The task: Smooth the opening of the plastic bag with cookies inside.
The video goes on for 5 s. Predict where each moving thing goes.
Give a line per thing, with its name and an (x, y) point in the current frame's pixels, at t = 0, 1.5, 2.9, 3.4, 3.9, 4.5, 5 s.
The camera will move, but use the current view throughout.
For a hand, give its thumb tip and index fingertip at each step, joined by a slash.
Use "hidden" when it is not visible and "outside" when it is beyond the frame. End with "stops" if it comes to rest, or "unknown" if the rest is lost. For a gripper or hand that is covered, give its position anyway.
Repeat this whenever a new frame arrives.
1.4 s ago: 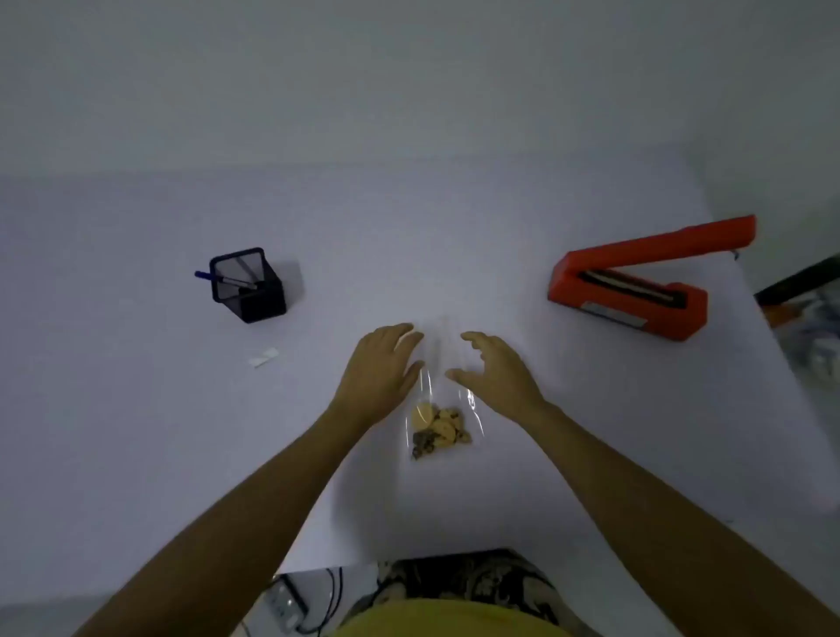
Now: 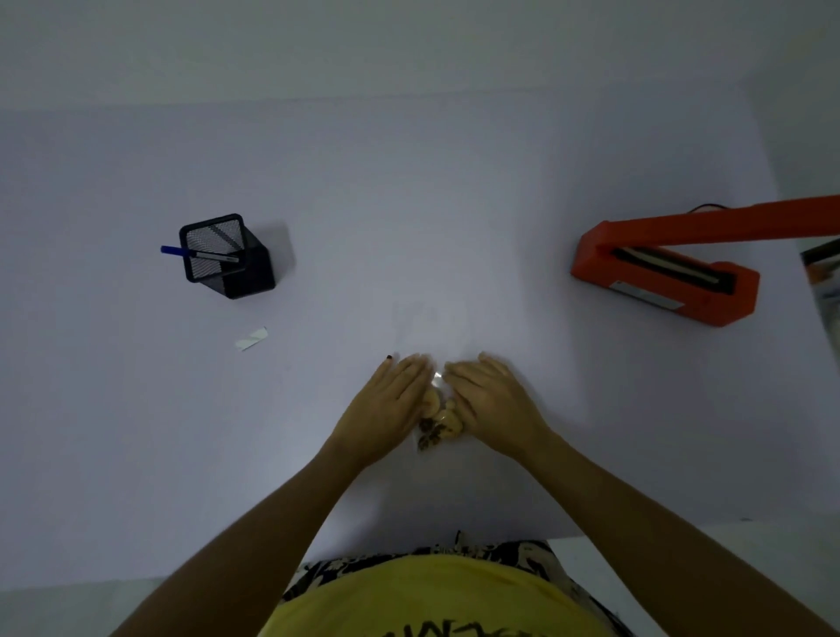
clear plastic bag of cookies: (437, 391) (439, 381) (439, 373) (439, 368) stops
left hand: (419, 401)/(426, 370) (444, 416)/(427, 363) stops
right hand: (457, 392)/(450, 378) (473, 404)/(468, 366) (419, 343)/(398, 309) (417, 310)/(404, 280) (417, 314)/(412, 281) (455, 385)/(437, 343) (479, 381)/(457, 343)

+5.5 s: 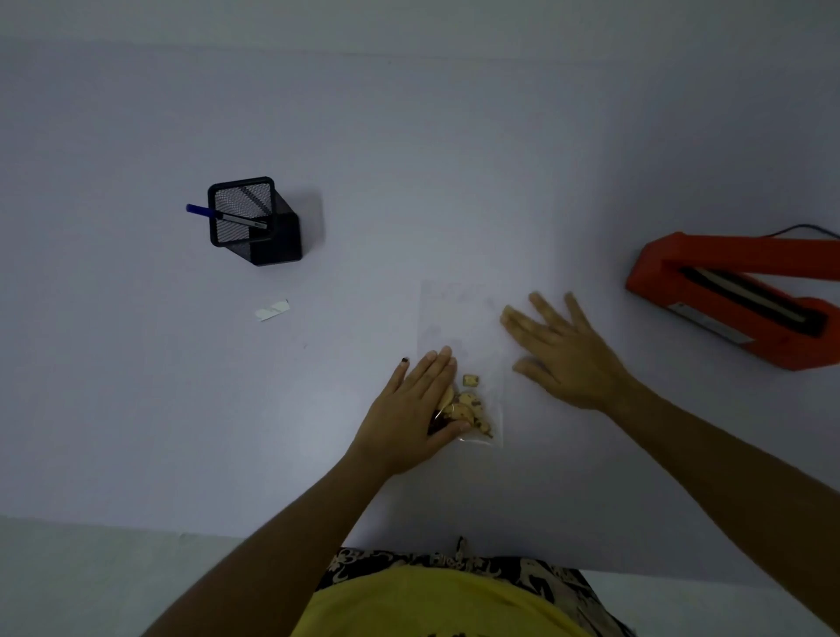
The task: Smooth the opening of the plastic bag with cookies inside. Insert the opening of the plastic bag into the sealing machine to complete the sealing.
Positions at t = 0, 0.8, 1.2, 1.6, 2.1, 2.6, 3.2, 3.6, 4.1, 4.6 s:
clear plastic bag of cookies: (462, 366) (463, 366) (461, 372) (461, 367) (458, 366) (460, 368) (469, 361) (563, 379) (706, 383) (731, 374)
left hand: (467, 420)/(452, 356) (467, 412)/(452, 355) (450, 366)/(451, 357) (447, 365)/(441, 342) (445, 362)/(431, 319) (453, 361)/(408, 288) (446, 339)/(445, 346) (544, 339)/(549, 361) (681, 334)/(688, 358) (716, 320)/(728, 340)
right hand: (519, 358)/(512, 316) (452, 304)/(446, 274) (462, 355)/(503, 300) (503, 364)/(553, 301) (486, 318)/(532, 255) (481, 303)/(494, 281) (516, 301)/(528, 302) (616, 348)/(594, 356) (753, 374)/(740, 374) (792, 349)/(767, 358)

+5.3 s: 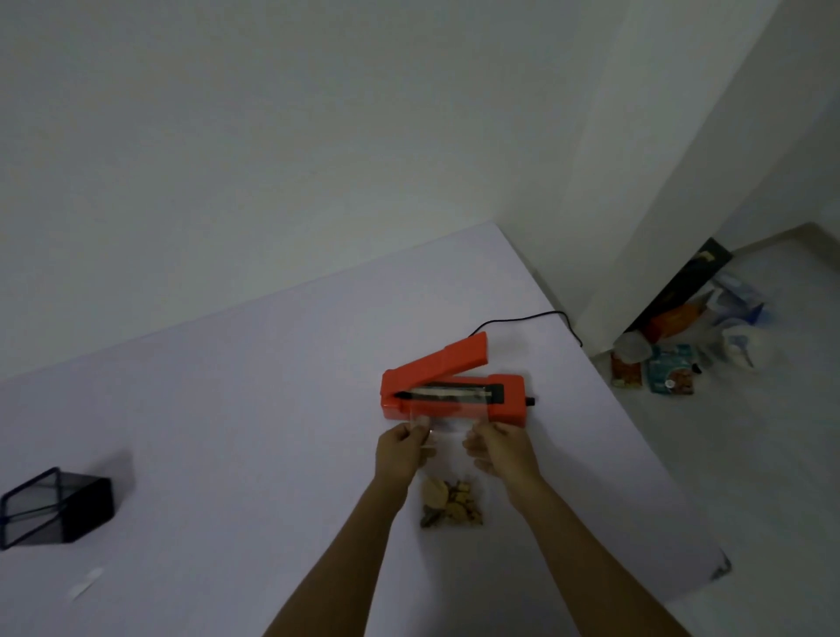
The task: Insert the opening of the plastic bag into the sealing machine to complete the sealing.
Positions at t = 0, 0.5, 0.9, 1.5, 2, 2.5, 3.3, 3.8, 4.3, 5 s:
clear plastic bag of cookies: (450, 465) (447, 466) (447, 464) (446, 468) (446, 469) (449, 468) (447, 469) (447, 469) (448, 468) (432, 485)
left hand: (422, 424)/(432, 436) (419, 426)/(429, 440) (419, 420)/(428, 438) (422, 421)/(430, 435) (418, 423)/(428, 435) (425, 436)/(412, 437) (431, 487)/(409, 471) (431, 487)/(410, 472) (430, 487)/(409, 470) (418, 478)/(404, 477)
right hand: (476, 426)/(468, 435) (474, 428)/(467, 440) (480, 415)/(478, 440) (495, 345)/(497, 343) (521, 379)/(523, 383) (518, 382)/(533, 398) (518, 383)/(541, 395) (519, 383)/(541, 396) (521, 365)/(517, 382) (303, 364)/(281, 317)

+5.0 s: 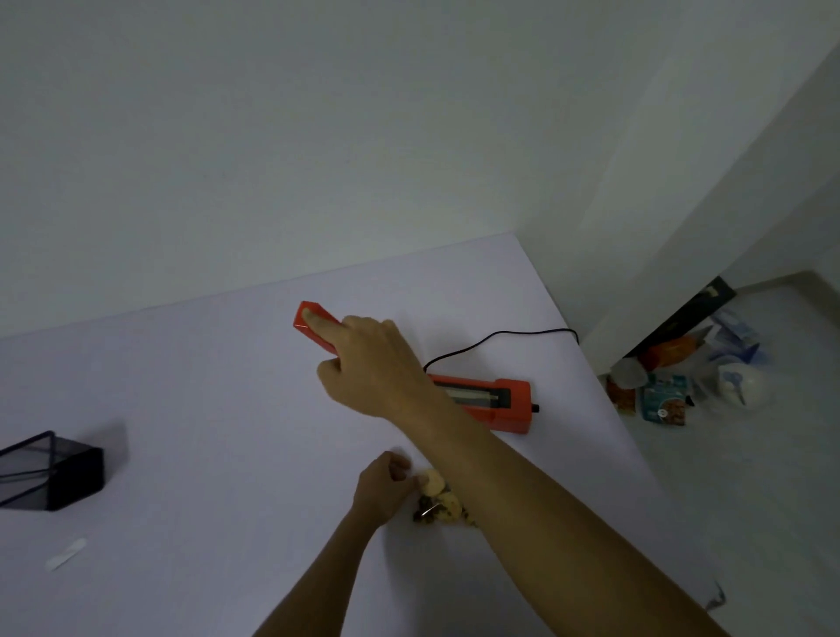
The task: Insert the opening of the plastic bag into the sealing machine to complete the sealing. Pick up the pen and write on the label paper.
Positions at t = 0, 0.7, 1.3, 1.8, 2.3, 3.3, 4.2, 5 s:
clear plastic bag of cookies: (434, 489) (447, 465) (451, 457) (455, 449) (448, 434) (258, 517) (235, 535) (235, 535)
blue marker pen: (21, 474) (21, 474) (21, 474) (21, 474) (21, 474) (21, 474) (21, 474) (49, 464)
left hand: (421, 480)/(407, 477) (400, 407)/(392, 374) (401, 404)/(396, 369) (401, 401)/(396, 368) (391, 420)/(372, 397) (240, 530)/(232, 533) (235, 524)/(233, 483) outside
right hand: (331, 351)/(313, 301) (479, 431)/(476, 438) (487, 419)/(477, 426) (483, 412)/(478, 427) (474, 415)/(468, 422) (281, 465)/(284, 465) (300, 497)/(300, 473) (13, 465)/(17, 464)

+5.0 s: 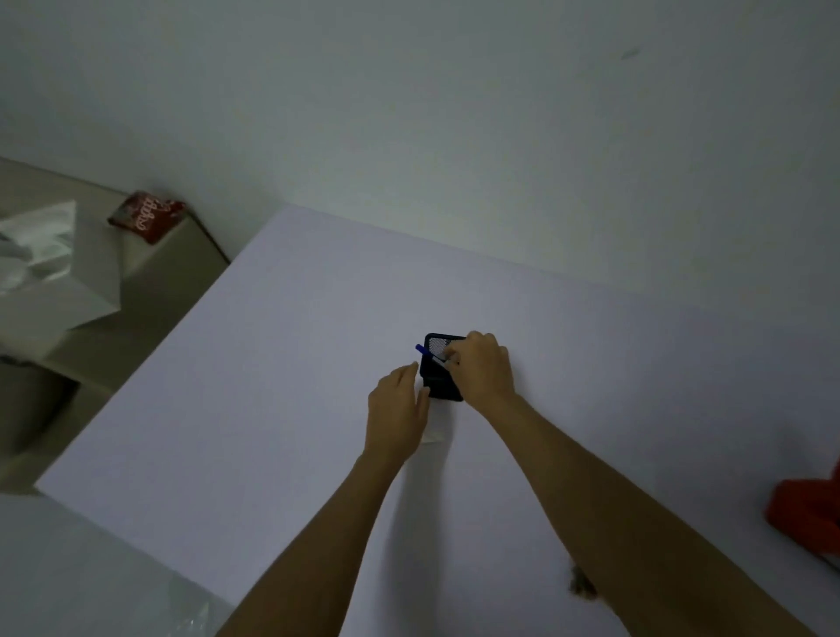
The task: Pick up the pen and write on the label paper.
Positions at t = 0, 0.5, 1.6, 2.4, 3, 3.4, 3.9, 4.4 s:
blue marker pen: (438, 359) (426, 322) (441, 347) (459, 455) (453, 466) (451, 467) (454, 463) (465, 458)
blue pen cap: (421, 348) (394, 266) (151, 176) (325, 427) (338, 403) stops
left hand: (424, 388)/(416, 372) (371, 315)/(379, 298) (227, 187)/(227, 175) (359, 433)/(359, 424) (424, 446)/(416, 428) (420, 445)/(417, 436) (415, 432)/(422, 431) (429, 440)/(426, 416)
right hand: (456, 355)/(450, 354) (407, 292)/(406, 309) (423, 347)/(430, 391) (446, 460)/(429, 443) (442, 468)/(436, 429) (439, 469)/(435, 428) (442, 469)/(436, 432) (428, 438)/(431, 463)

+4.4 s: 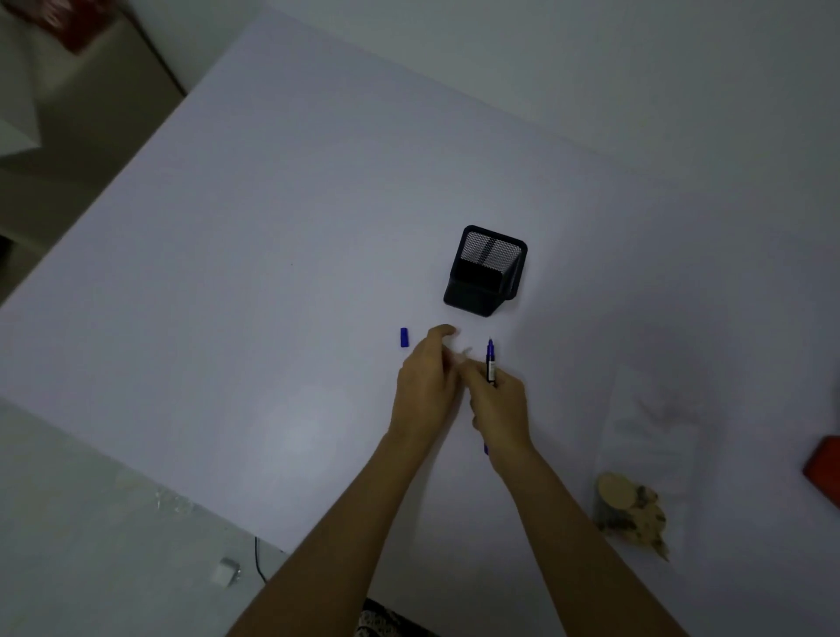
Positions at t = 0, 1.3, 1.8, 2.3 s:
blue marker pen: (491, 380) (472, 349) (508, 370) (473, 383)
small white label paper: (463, 353) (452, 370) hidden hidden
left hand: (453, 359)/(453, 330) (442, 366)/(444, 363) (448, 374)/(445, 368) (433, 393)/(432, 372)
right hand: (457, 357)/(459, 388) (467, 349)/(469, 316) (472, 334)/(462, 357) (456, 345)/(446, 353)

